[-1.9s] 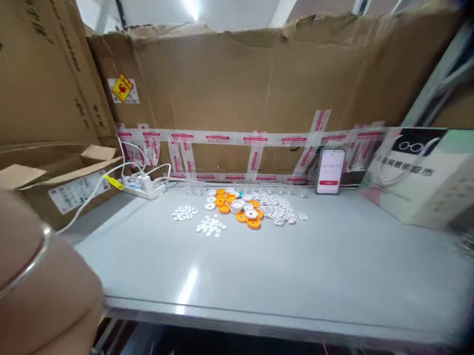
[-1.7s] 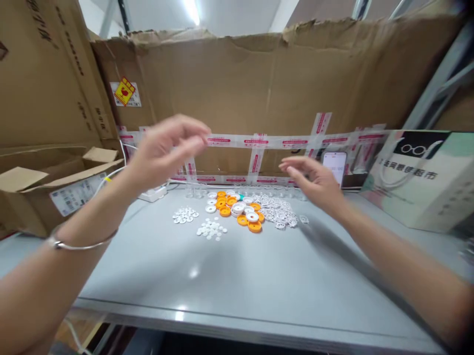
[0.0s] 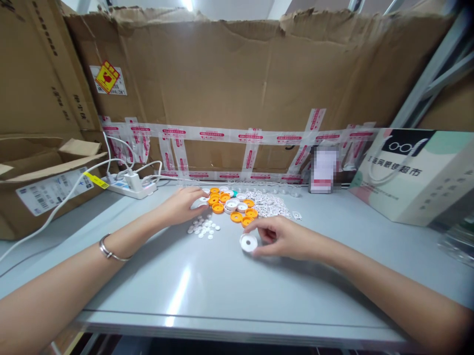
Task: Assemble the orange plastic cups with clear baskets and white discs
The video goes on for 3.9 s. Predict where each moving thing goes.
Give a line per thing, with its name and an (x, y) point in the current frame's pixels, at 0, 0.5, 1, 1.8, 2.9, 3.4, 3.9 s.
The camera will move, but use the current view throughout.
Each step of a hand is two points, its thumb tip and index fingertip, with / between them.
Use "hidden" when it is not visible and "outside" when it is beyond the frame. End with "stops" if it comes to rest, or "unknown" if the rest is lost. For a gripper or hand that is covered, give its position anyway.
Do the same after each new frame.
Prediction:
white round plastic basket: (249, 243) (249, 242) (249, 241) (260, 241) stops
left hand: (207, 207)/(208, 202) (202, 208)/(206, 205) (162, 208)/(163, 209) (240, 242)/(243, 246) (239, 248)/(239, 198) unknown
right hand: (254, 254)/(246, 239) (252, 254)/(253, 242) (252, 251)/(254, 240) (266, 249)/(263, 241) (291, 232)/(283, 191) unknown

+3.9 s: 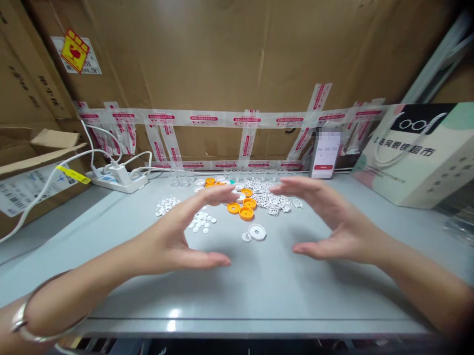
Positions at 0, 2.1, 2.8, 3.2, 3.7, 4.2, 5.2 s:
white round plastic basket: (258, 233) (258, 233) (258, 233) (258, 233) (258, 233) (258, 234) (253, 216)
small white ring disc: (246, 237) (246, 237) (246, 237) (246, 237) (246, 237) (246, 237) (243, 226)

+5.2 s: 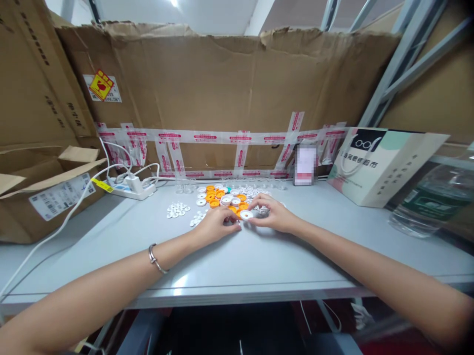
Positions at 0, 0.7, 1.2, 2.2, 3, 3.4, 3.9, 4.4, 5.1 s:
white round plastic basket: (247, 215) (238, 220) (239, 224) stops
left hand: (240, 226)/(238, 223) (237, 223)/(238, 217) (237, 227)/(238, 222) (182, 187)/(181, 188) (163, 203)/(162, 203) (163, 202)/(163, 203) (193, 203)/(195, 203) (236, 224)/(238, 228) (235, 226)/(235, 227)
right hand: (249, 221)/(248, 213) (239, 226)/(240, 217) (241, 229)/(240, 222) (239, 231)/(239, 226) stops

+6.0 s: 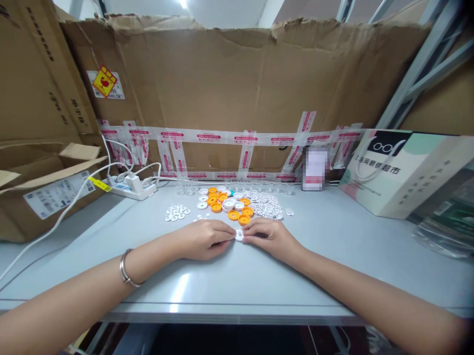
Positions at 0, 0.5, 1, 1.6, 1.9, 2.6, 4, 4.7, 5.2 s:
left hand: (228, 244)/(240, 242) (229, 244)/(244, 239) (228, 244)/(245, 238) (229, 247)/(240, 243) (226, 238)/(239, 229) (201, 216)/(204, 217) (234, 231)/(234, 235) (229, 236)/(237, 238) (211, 207)/(217, 208)

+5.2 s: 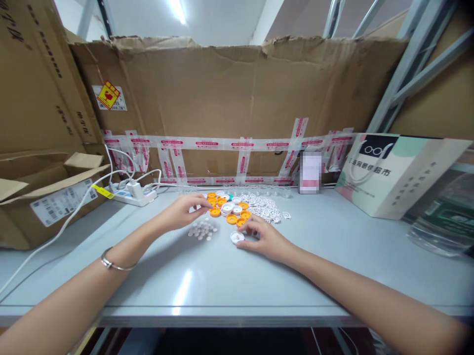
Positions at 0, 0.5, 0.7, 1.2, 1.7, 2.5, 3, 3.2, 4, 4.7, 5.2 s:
left hand: (209, 211)/(215, 213) (210, 219)/(214, 221) (209, 219)/(212, 223) (224, 221)/(228, 221) (239, 227)/(242, 223) (239, 246)/(237, 236) (240, 247)/(238, 238) (240, 246)/(239, 237) (240, 243)/(241, 229) (234, 211)/(230, 207) (224, 206)/(227, 208)
right hand: (238, 245)/(238, 235) (238, 237)/(239, 231) (241, 227)/(240, 228) (245, 223)/(242, 222) (249, 226)/(243, 225) (245, 236)/(244, 240) (247, 239)/(241, 242) (247, 240)/(241, 242) (246, 232)/(242, 235) (254, 221)/(251, 228) (253, 221)/(251, 226)

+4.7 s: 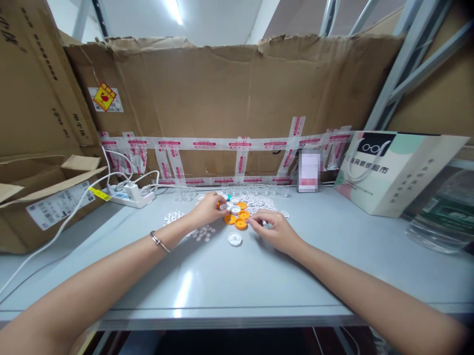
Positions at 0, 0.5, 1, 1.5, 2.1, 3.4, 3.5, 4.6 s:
white round plastic basket: (224, 206) (222, 211) (232, 226) (224, 212) stops
orange plastic cup: (241, 225) (241, 225) (241, 225) (241, 225) (242, 224) (236, 218) (229, 224) (234, 236)
left hand: (231, 212)/(228, 207) (220, 207)/(224, 209) (232, 227)/(238, 218) (223, 214)/(225, 206) (222, 204)/(223, 197) (235, 229)/(230, 222) (231, 233)/(233, 218) (235, 245)/(238, 235)
right hand: (251, 221)/(248, 228) (250, 221)/(248, 226) (240, 251)/(242, 231) (242, 233)/(250, 227) (246, 226)/(244, 228) (241, 224)/(245, 219) (241, 244)/(243, 227) (238, 245)/(236, 236)

